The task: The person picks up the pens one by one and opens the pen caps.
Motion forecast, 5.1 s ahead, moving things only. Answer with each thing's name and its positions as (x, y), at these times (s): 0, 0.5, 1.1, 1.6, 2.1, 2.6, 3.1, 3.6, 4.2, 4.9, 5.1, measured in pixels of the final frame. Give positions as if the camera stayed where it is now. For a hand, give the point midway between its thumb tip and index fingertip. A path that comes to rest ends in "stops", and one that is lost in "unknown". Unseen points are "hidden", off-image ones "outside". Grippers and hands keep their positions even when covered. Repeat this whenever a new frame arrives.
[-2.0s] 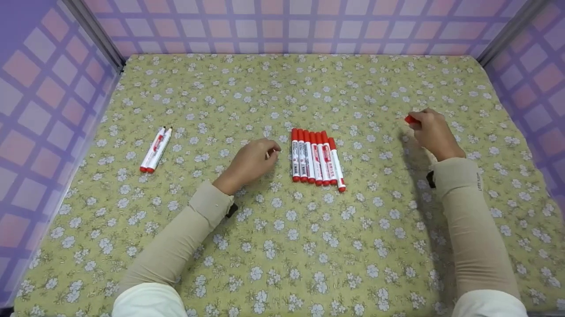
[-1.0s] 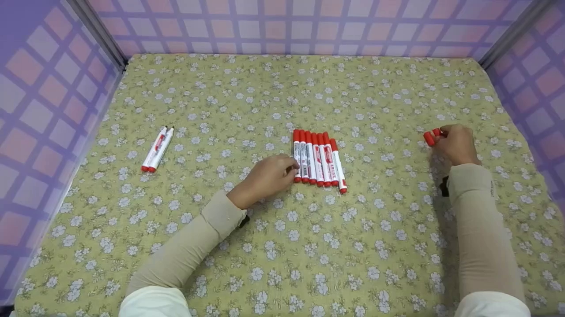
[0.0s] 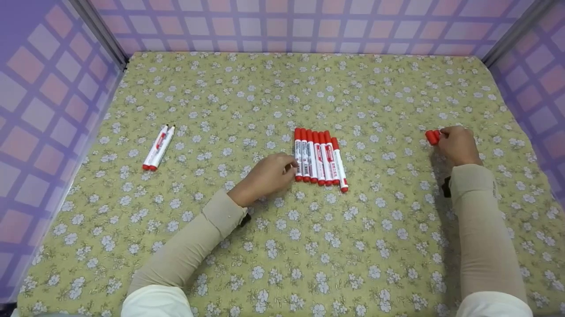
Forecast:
white marker with red end: (298, 158) (298, 158) (298, 158) (298, 158) (296, 158) (289, 155) (287, 151) (289, 143) (298, 146) stops
red marker cap: (298, 134) (298, 134) (298, 134) (298, 134) (297, 133) (296, 132) (299, 128) (311, 131) (320, 144) stops
left hand: (293, 166) (292, 153) (295, 144) (297, 146) (296, 147) (291, 147) (291, 139) (295, 137) (308, 143) stops
right hand: (435, 131) (435, 126) (433, 121) (428, 121) (425, 120) (423, 119) (414, 115) (380, 118) (335, 133) (311, 144) (311, 145)

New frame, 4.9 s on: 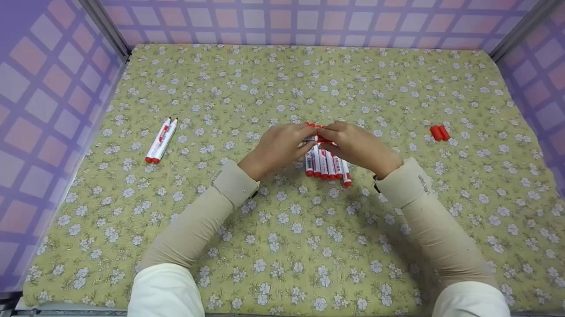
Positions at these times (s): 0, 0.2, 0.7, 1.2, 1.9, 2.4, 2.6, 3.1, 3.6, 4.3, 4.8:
white marker with red end: (304, 143) (304, 143) (302, 142) (303, 140) (298, 137) (287, 135) (279, 132) (255, 120) (230, 116) (195, 111) (171, 112)
left hand: (314, 136) (314, 137) (313, 138) (313, 136) (309, 136) (297, 132) (290, 130) (266, 118) (240, 109) (204, 102) (176, 104)

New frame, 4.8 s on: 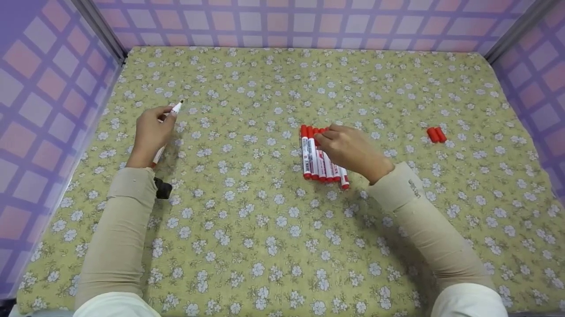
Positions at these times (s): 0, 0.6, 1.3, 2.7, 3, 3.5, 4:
white marker with red end: (168, 116) (150, 129) (148, 137) hidden (146, 148) stops
red marker cap: hidden hidden hidden (335, 134) (350, 123) (374, 116) (396, 112)
left hand: (173, 107) (151, 121) (148, 129) (158, 119) (177, 117) (215, 119) (258, 128)
right hand: (313, 141) (314, 141) (314, 141) (330, 128) (345, 120) (368, 114) (389, 110)

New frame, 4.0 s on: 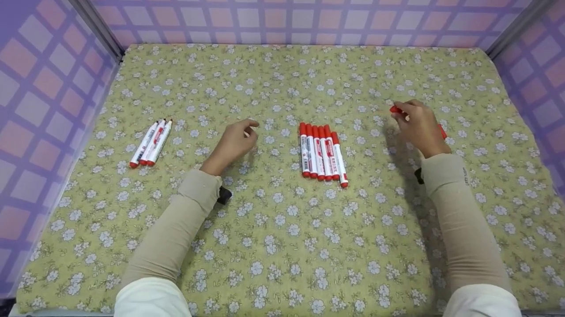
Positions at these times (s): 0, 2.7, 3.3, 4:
red marker cap: (395, 109) (443, 130) (443, 130) hidden
white marker with red end: (305, 154) (304, 155) (295, 155) (289, 150)
left hand: (256, 126) (301, 138) (302, 142) (292, 135)
right hand: (388, 107) (439, 123) (438, 123) (439, 117)

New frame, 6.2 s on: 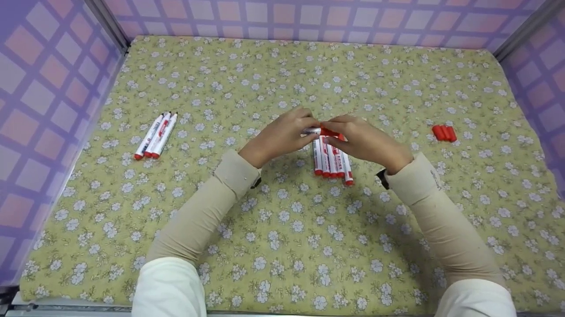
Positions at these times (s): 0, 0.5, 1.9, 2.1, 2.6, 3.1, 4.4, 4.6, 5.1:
white marker with red end: (306, 132) (307, 136) (306, 137) (305, 137) (302, 137) (299, 136) (262, 130) (252, 125) (221, 120)
left hand: (317, 130) (315, 135) (316, 138) (314, 138) (312, 138) (309, 139) (271, 127) (260, 122) (227, 116)

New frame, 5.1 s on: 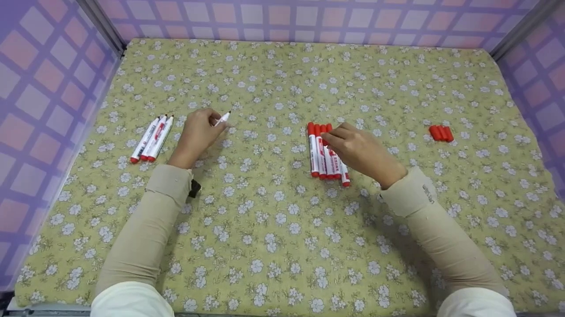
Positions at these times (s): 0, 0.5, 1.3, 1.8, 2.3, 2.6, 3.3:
white marker with red end: (217, 122) (195, 122) (175, 125) (174, 127) (175, 128) (176, 127) hidden
left hand: (223, 118) (198, 121) (174, 126) stops

